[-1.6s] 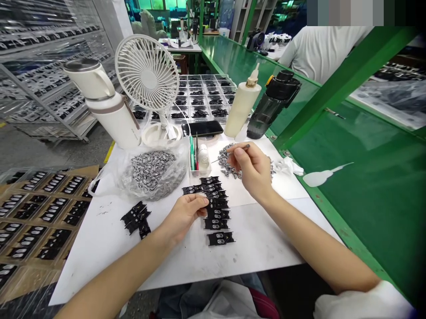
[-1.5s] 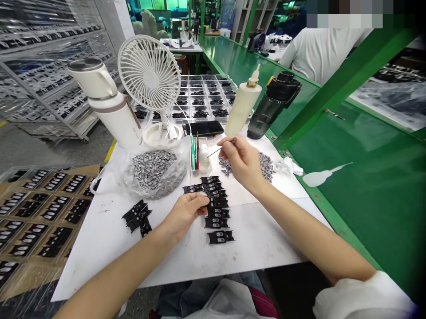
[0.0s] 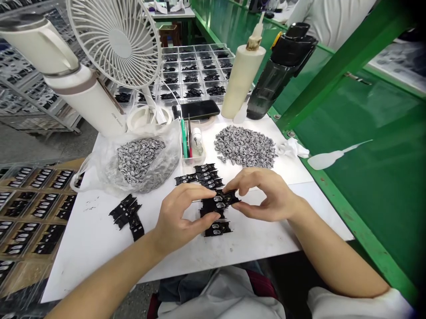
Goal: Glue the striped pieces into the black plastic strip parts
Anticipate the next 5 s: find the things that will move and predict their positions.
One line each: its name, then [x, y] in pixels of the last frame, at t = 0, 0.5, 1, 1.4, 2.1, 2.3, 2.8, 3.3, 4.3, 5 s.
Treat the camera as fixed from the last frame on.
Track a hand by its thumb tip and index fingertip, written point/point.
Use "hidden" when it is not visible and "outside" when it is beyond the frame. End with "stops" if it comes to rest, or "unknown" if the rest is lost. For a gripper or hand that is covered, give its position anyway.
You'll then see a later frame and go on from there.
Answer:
black plastic strip part: [220, 201] [187, 196] [184, 184] [183, 185] [183, 185] [183, 185] [190, 180] [189, 181] [191, 182] [187, 179]
black plastic strip part: [136, 228] [136, 228] [136, 228] [136, 228] [166, 216] [166, 217] hidden hidden hidden [165, 217]
bunch of black plastic strips: [124, 210] [124, 210] [124, 210] [123, 209] [160, 196] [160, 196] hidden hidden hidden [158, 199]
left hand: [214, 213]/[216, 193] [184, 199]/[187, 191] [183, 187]/[182, 177] [141, 237]/[138, 200] [167, 224]/[171, 197] [169, 221]/[172, 196] [187, 184]/[188, 170] [187, 188]/[187, 171] [185, 186]/[192, 170] [168, 219]/[162, 207]
right hand: [234, 205]/[240, 198] [241, 163]/[239, 161] [224, 161]/[221, 156] [228, 158]/[228, 156] [240, 150]/[238, 148] [247, 146]/[243, 144] [253, 144]/[246, 140] [250, 145]/[242, 143] [218, 178]/[210, 182] [236, 160]/[231, 159]

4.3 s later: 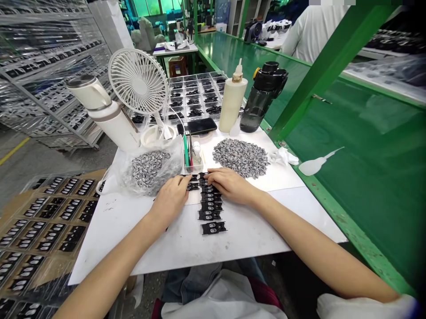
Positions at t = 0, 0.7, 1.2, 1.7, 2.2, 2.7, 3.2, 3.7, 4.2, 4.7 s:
black plastic strip part: hidden [169, 216] [188, 206] [206, 193] [204, 190] [204, 189] [209, 196] [208, 193] [205, 200] [205, 201]
small striped piece: hidden hidden hidden hidden [221, 170] [210, 182] [210, 185] [211, 189] [206, 197] [205, 197]
left hand: [187, 189]/[192, 176] [172, 217]/[167, 208] [189, 212]/[184, 197] [210, 193]/[210, 182] [203, 188]/[205, 181] [200, 188]/[197, 188] [211, 202]/[209, 185] [212, 205]/[206, 181] stops
right hand: [214, 182]/[208, 186] [228, 166]/[223, 166] [223, 169]/[219, 168] [213, 185]/[209, 182] [222, 171]/[221, 169] [214, 181]/[212, 181] [213, 191]/[211, 190] [213, 189]/[212, 186] [209, 196]/[208, 196] [210, 195]/[208, 194]

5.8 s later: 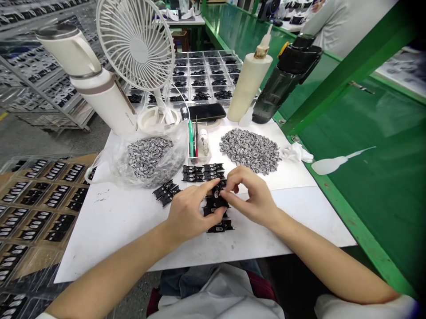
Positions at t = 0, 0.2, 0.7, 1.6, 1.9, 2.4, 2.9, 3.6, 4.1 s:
black plastic strip part: [215, 197] [221, 205] [225, 201] [220, 191] [216, 191] [212, 190] [214, 191] [214, 199] [214, 199]
small striped piece: [217, 192] [223, 203] [227, 198] hidden hidden hidden hidden hidden hidden
small white needle-tip glue bottle: [328, 165] [328, 165] [328, 165] [328, 165] [328, 165] [328, 165] [307, 177] [267, 199] [265, 199]
left hand: [220, 206]/[219, 180] [226, 222]/[229, 188] [220, 220]/[221, 204] [214, 194]/[210, 185] [213, 193]/[207, 186] stops
right hand: [225, 190]/[230, 190] [237, 189]/[228, 173] [241, 195]/[232, 177] [226, 184]/[226, 185] [223, 186]/[221, 184] [328, 165]/[331, 153] unknown

